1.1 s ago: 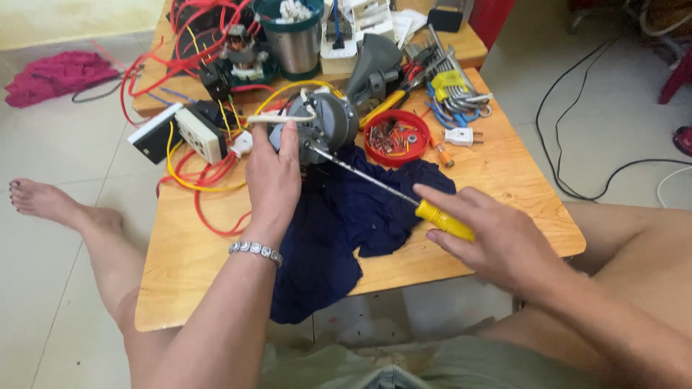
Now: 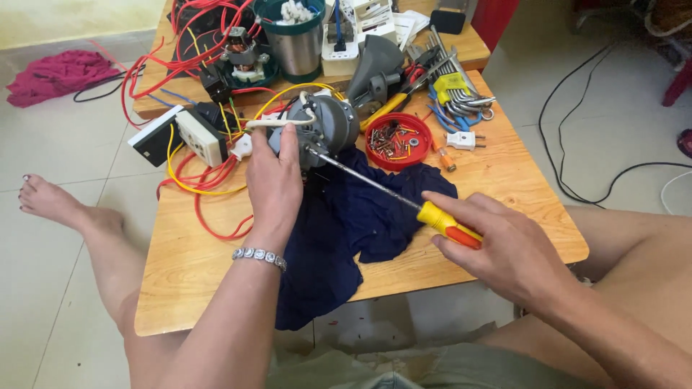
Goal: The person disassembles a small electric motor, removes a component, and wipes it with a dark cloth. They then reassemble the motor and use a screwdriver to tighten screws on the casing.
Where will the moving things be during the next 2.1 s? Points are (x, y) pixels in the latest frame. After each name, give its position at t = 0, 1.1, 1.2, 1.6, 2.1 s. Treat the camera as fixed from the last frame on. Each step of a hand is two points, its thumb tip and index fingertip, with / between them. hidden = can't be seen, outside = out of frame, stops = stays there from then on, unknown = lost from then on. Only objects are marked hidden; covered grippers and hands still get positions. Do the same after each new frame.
left hand: (287, 128)/(275, 136) (292, 127)/(272, 126) (292, 127)/(273, 126) (318, 147)/(305, 128) (321, 162)/(329, 148)
right hand: (435, 244)/(428, 199) (444, 235)/(424, 237) (444, 236)/(425, 216) (438, 242)/(436, 202) (451, 235)/(448, 203)

